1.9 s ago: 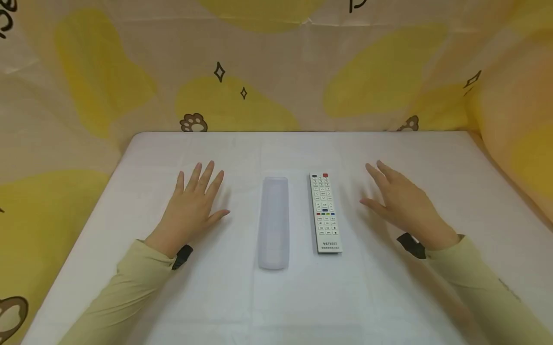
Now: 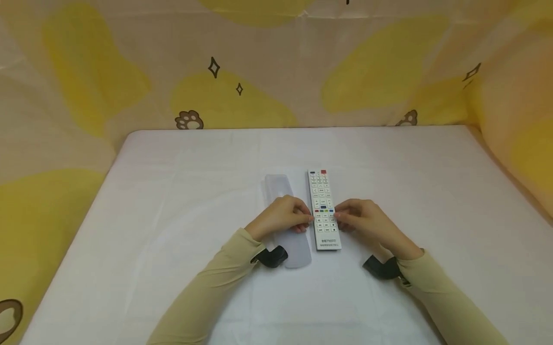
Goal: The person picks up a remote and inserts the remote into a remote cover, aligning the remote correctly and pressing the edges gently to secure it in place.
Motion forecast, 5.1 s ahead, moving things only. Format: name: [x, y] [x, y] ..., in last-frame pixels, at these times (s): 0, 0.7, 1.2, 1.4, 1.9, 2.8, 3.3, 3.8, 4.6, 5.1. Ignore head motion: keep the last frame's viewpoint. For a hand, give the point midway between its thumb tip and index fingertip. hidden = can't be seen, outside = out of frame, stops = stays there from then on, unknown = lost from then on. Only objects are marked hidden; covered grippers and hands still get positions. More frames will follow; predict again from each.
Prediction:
white and purple remote control: [324, 209] [324, 210] [324, 207] [324, 205] [325, 202] [330, 191] [330, 192] [331, 196] stops
left hand: [309, 221] [312, 222] [313, 221] [312, 219] [314, 217] [319, 207] [321, 210] [327, 214] [330, 217] [330, 220]
right hand: [332, 215] [331, 219] [331, 218] [330, 216] [331, 213] [338, 202] [338, 203] [334, 207] [329, 212] [332, 212]

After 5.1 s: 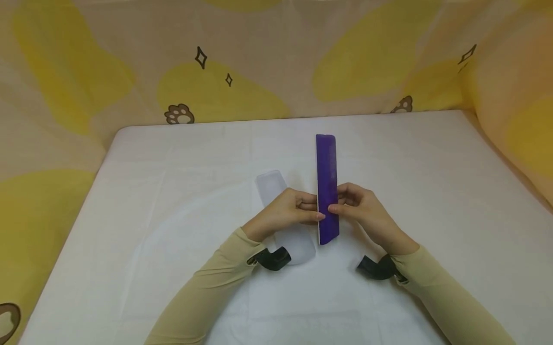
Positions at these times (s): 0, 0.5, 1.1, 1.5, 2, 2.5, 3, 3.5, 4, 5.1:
white and purple remote control: [327, 189] [327, 187] [324, 192] [325, 195] [327, 197] [328, 202] stops
left hand: [324, 211] [320, 208] [315, 208] [313, 208] [312, 208] [314, 211] [309, 207] [296, 204] [263, 210] [271, 210]
right hand: [326, 203] [329, 202] [328, 200] [329, 202] [330, 203] [330, 206] [332, 209] [331, 205] [310, 214] [297, 217]

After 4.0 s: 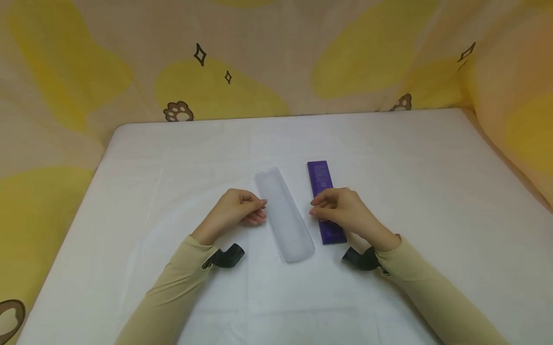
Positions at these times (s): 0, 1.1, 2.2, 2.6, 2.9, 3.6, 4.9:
left hand: [263, 208] [270, 208] [278, 209] [280, 205] [280, 207] [271, 204] [281, 201]
right hand: [309, 212] [297, 214] [287, 207] [285, 211] [282, 214] [296, 197] [293, 204]

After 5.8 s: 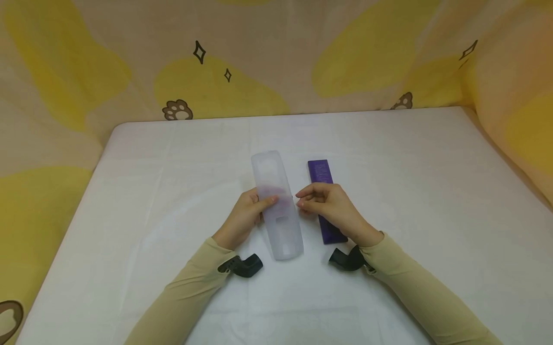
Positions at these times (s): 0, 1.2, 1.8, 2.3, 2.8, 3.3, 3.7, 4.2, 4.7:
white and purple remote control: [327, 200] [327, 200] [327, 201] [327, 201] [323, 200] [322, 199] [320, 200] [320, 191] [322, 187]
right hand: [295, 202] [332, 194] [333, 200] [328, 204] [327, 206] [326, 206] [323, 201] [323, 198] [323, 194]

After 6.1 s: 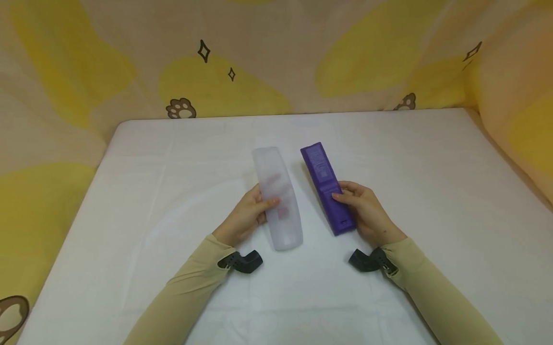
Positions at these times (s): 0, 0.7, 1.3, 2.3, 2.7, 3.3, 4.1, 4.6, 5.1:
white and purple remote control: [328, 189] [323, 199] [313, 213] [312, 221] [310, 223] stops
translucent silicone remote cover: [277, 198] [265, 185] [255, 177] [254, 175] [256, 175] [257, 175] [255, 177] [255, 178] [251, 174]
left hand: [275, 191] [263, 180] [255, 175] [255, 172] [256, 171] [258, 172] [259, 174] [259, 172] [257, 169]
right hand: [328, 192] [321, 200] [311, 214] [308, 221] [306, 224] stops

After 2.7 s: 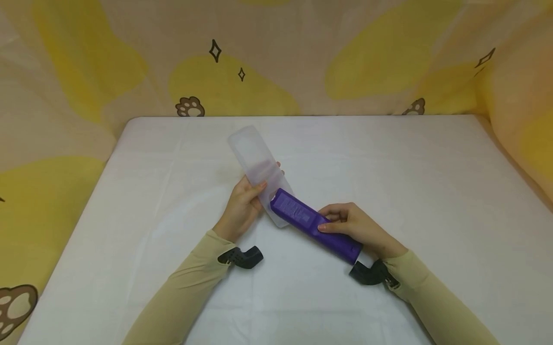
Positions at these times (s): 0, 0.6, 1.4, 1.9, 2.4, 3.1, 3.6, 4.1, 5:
white and purple remote control: [316, 225] [316, 226] [314, 225] [315, 227] [314, 227] [311, 226] [308, 225] [306, 224] [301, 220]
left hand: [264, 172] [266, 172] [266, 175] [266, 173] [265, 169] [269, 173] [273, 175] stops
right hand: [312, 226] [312, 226] [311, 223] [311, 225] [310, 226] [308, 226] [307, 224] [307, 223] [302, 230]

